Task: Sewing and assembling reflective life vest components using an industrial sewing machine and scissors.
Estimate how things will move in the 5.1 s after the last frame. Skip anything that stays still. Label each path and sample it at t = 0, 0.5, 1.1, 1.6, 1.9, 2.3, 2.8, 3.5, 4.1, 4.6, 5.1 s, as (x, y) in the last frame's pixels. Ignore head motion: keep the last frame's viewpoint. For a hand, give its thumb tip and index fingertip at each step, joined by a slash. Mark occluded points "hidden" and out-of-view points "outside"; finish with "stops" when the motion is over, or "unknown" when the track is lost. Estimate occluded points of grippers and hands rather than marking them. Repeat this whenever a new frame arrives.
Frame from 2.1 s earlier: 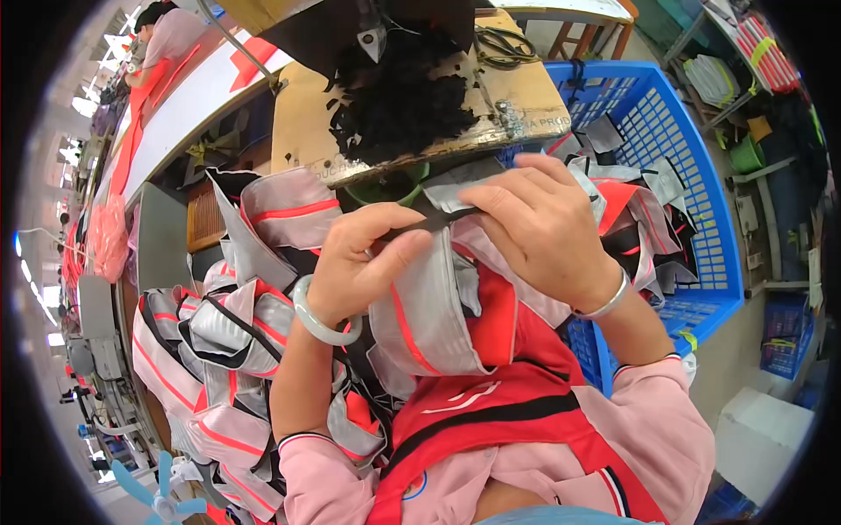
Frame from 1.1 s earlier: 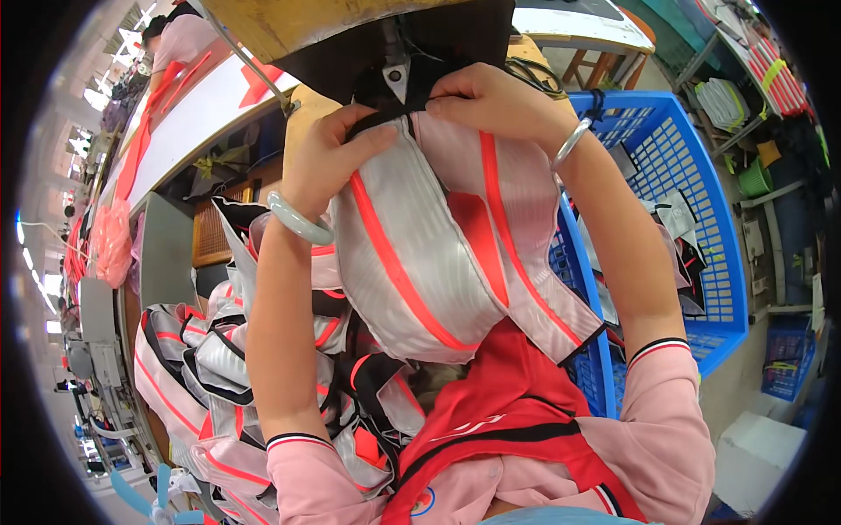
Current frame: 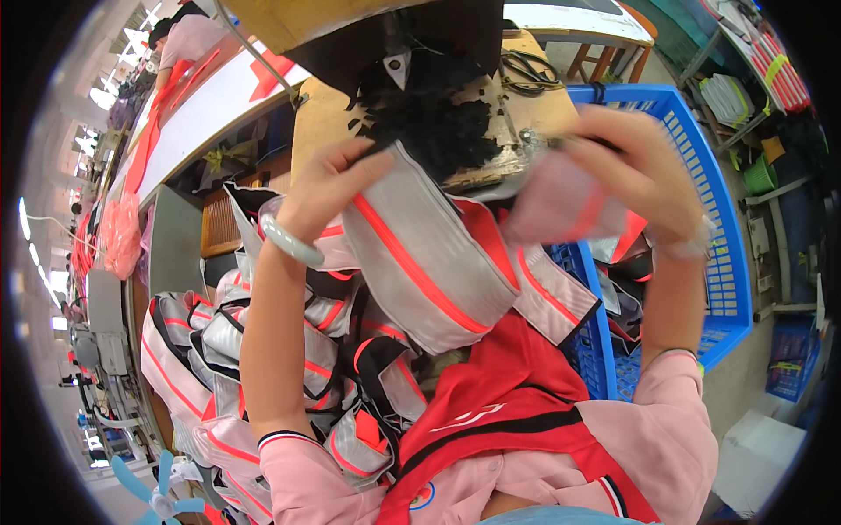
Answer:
gray fabric panel with orange stripe: (559, 223) (698, 266) (674, 269) (674, 269) (674, 269) (674, 269) (674, 269) (674, 269) (674, 269) hidden hidden
gray fabric panel with orange stripe: (420, 256) (501, 293) (552, 271) (534, 283) (516, 247) (507, 209) (510, 203) (605, 265) stops
gray fabric panel with black trim: hidden hidden (468, 294) (430, 269) (402, 214) (392, 175) (391, 171) (564, 195) (551, 305) (520, 242) (506, 210)
gray fabric panel with orange stripe and tip: hidden hidden hidden hidden hidden hidden hidden hidden (454, 332) (406, 250) (385, 205)
left hand: (390, 158)/(393, 157) (506, 219)/(502, 223) (466, 251)/(465, 228) (421, 201)/(431, 178) (402, 143)/(399, 140) (393, 105)/(389, 109) (391, 96)/(390, 100) (543, 182)/(528, 183) (439, 270)/(430, 270) (409, 168)/(378, 156) (393, 114)/(376, 113)
right hand: (601, 151)/(581, 131) (798, 154)/(785, 123) (591, 229)/(583, 202) (479, 190)/(480, 168) (455, 126)/(460, 116) (440, 90)/(444, 87) (439, 82)/(440, 80) (508, 251)/(496, 233) (510, 244)/(513, 229) (477, 123)/(484, 122) (444, 82)/(454, 85)

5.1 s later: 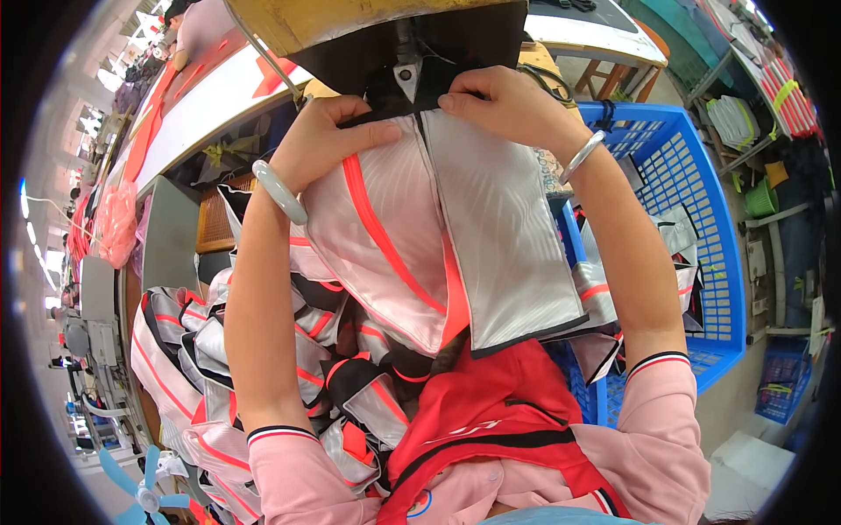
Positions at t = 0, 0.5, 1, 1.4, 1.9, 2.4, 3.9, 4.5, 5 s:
gray fabric panel with black trim: (503, 236) (518, 226) (578, 273) hidden hidden hidden hidden hidden hidden
gray fabric panel with orange stripe and tip: (381, 230) (385, 231) (475, 292) (520, 306) (540, 296) (496, 225) (584, 272) stops
gray fabric panel with box stitching: hidden hidden hidden (450, 288) (416, 295) (385, 189) (515, 313) (532, 306) (497, 224)
gray fabric panel with box stitching: hidden hidden (399, 333) (399, 333) (399, 333) (399, 333) (445, 320) (415, 318) (376, 237)
left hand: (393, 134)/(376, 130) (379, 123)/(367, 133) (517, 251)/(492, 236) (460, 249)/(464, 227) (400, 244)/(399, 227) (378, 143)/(378, 144) (475, 270)/(482, 252) (419, 283)/(407, 259) (366, 166)/(352, 158)
right hand: (446, 102)/(457, 105) (485, 92)/(490, 99) (550, 323)/(534, 299) (486, 252)/(488, 236) (485, 219)/(482, 204) (444, 123)/(447, 123) (495, 279)/(487, 261) (527, 242)/(534, 222) (462, 127)/(468, 108)

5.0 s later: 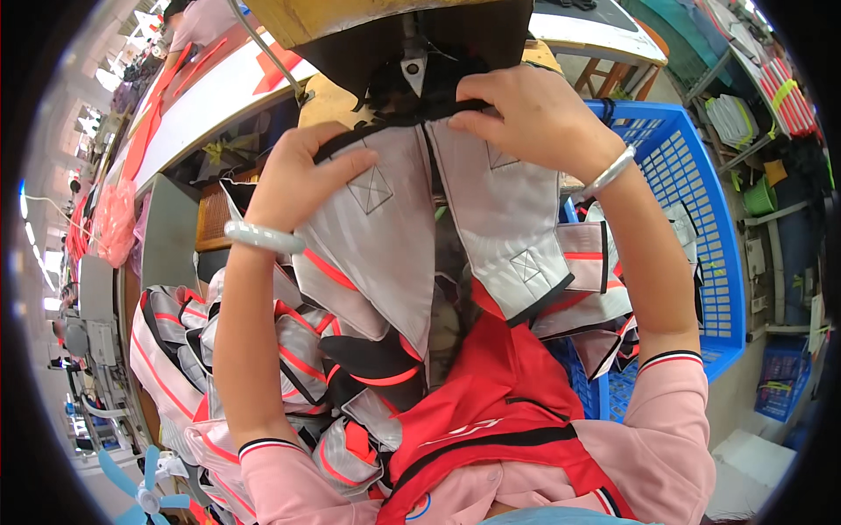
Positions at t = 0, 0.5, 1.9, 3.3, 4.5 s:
black-handled scissors: (540, 88) (540, 88) (540, 88) (532, 313) (585, 145)
gray fabric panel with box stitching: (502, 217) (498, 204) (678, 243) (687, 227) (687, 227)
gray fabric panel with box stitching: (381, 230) (381, 209) (454, 296) (486, 311) (492, 295)
left hand: (370, 161)/(355, 153) (372, 132)/(362, 127) (425, 256)/(414, 267) (467, 273)/(467, 261) (458, 282)/(456, 271)
right hand: (465, 122)/(472, 103) (457, 96)/(470, 79) (780, 163)/(779, 144) (523, 333)/(537, 286) (576, 160)/(595, 154)

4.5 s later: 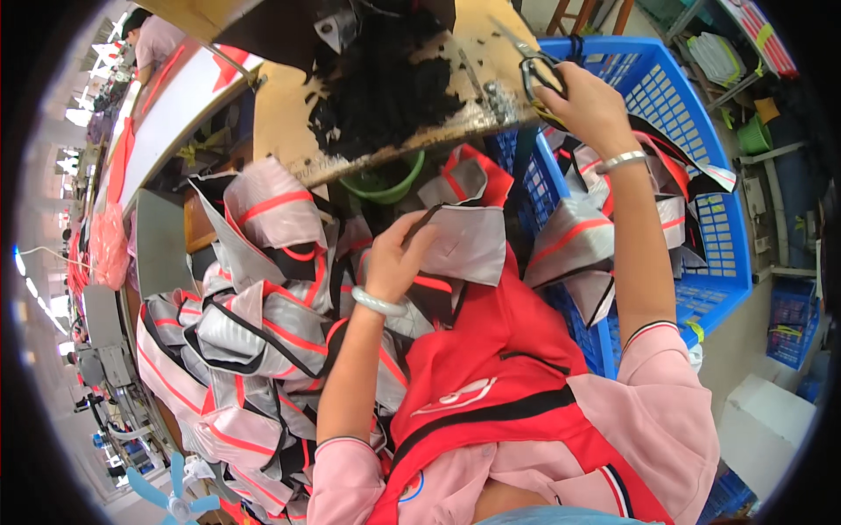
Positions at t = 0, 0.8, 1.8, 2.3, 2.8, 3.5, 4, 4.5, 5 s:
black-handled scissors: (539, 72) (514, 65) stops
gray fabric panel with box stitching: (463, 240) (344, 196) (461, 243) (448, 206) (410, 163) (401, 142) (484, 169) hidden hidden
gray fabric panel with orange stripe and tip: hidden hidden hidden (370, 243) (325, 175) (315, 145) (446, 248) (445, 243) (455, 235)
left hand: (430, 233)/(428, 223) (311, 106)/(305, 103) (390, 253)/(397, 243) (379, 171)/(381, 156) (338, 89)/(337, 90) (315, 60)/(324, 58) (424, 235)/(430, 206) (477, 255)/(469, 243) (451, 245)/(437, 206)
right hand: (537, 93)/(559, 85) (344, 137)/(367, 148) (507, 215)/(495, 198) (439, 172)/(435, 144) (385, 79)/(394, 75) (370, 47)/(378, 46) (464, 256)/(455, 226) (517, 228)/(508, 180) (481, 259)/(472, 242)

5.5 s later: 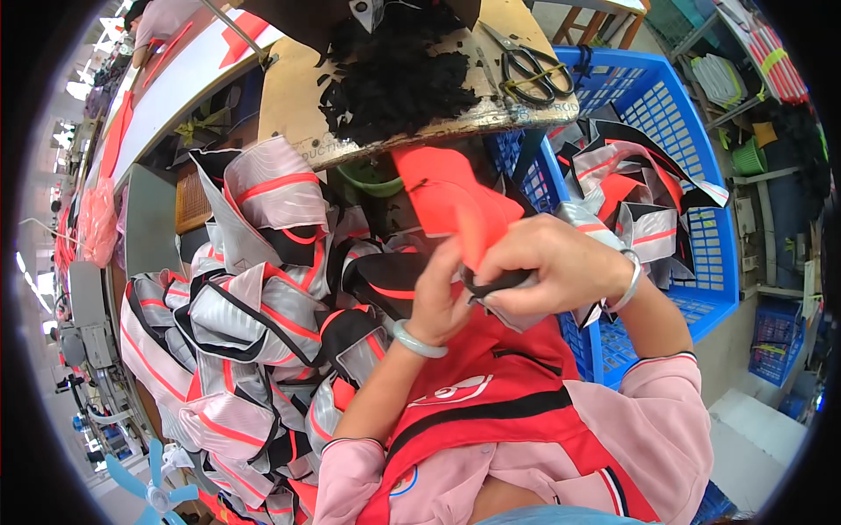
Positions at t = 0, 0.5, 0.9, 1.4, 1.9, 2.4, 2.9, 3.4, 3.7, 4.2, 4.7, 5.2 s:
gray fabric panel with orange stripe and tip: (480, 236) (563, 279) (495, 254) (457, 183) (446, 165) (498, 238) (521, 281) (521, 281) hidden hidden hidden hidden
gray fabric panel with orange and black sections: hidden (492, 265) (386, 227) (339, 162) (325, 134) (414, 211) (570, 200) (494, 220) (468, 215) (470, 140) (461, 108) (470, 90)
black and gray fabric panel with orange tip: hidden hidden hidden hidden hidden hidden (409, 275) (457, 275) (422, 274) (362, 201) (351, 161) (339, 154)
left hand: (477, 277)/(475, 242) (503, 266)/(488, 235) (406, 199)/(389, 163) (356, 124)/(357, 111) (347, 88)/(352, 76) (413, 156)/(403, 157) (498, 196)/(508, 194) (456, 264)/(453, 238) (402, 242)/(385, 219) (342, 137)/(307, 122) (326, 81)/(319, 73) (314, 74)/(304, 73)
right hand: (505, 299)/(496, 284) (552, 228)/(543, 215) (451, 146)/(448, 141) (406, 67)/(411, 67) (393, 40)/(394, 37) (434, 163)/(426, 151) (511, 231)/(510, 223) (513, 212)/(509, 201) (476, 195)/(472, 182) (431, 90)/(438, 90) (415, 40)/(422, 45) (436, 30)/(440, 34)

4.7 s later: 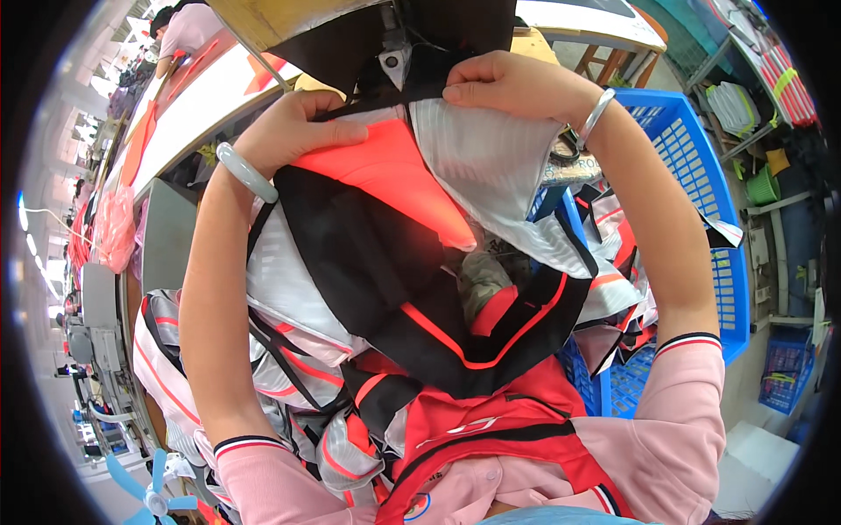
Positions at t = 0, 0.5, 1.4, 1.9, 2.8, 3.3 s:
gray fabric panel with orange and black sections: (493, 171) (503, 154) (611, 328) hidden hidden hidden
black and gray fabric panel with orange tip: (381, 217) (369, 208) (527, 325) (519, 304) (498, 184) (597, 250)
wide gray fabric panel with black trim: (289, 289) (289, 289) (438, 311) (373, 301) (335, 222) (319, 250)
left hand: (358, 133)/(350, 122) (346, 126)/(335, 120) (454, 317)/(455, 270) (342, 261)/(348, 244) (339, 101)/(335, 118) (288, 164)/(288, 185)
right hand: (449, 97)/(455, 100) (472, 89)/(474, 90) (489, 307)/(493, 277) (489, 220)/(493, 211) (440, 86)/(447, 92) (619, 153)/(608, 139)

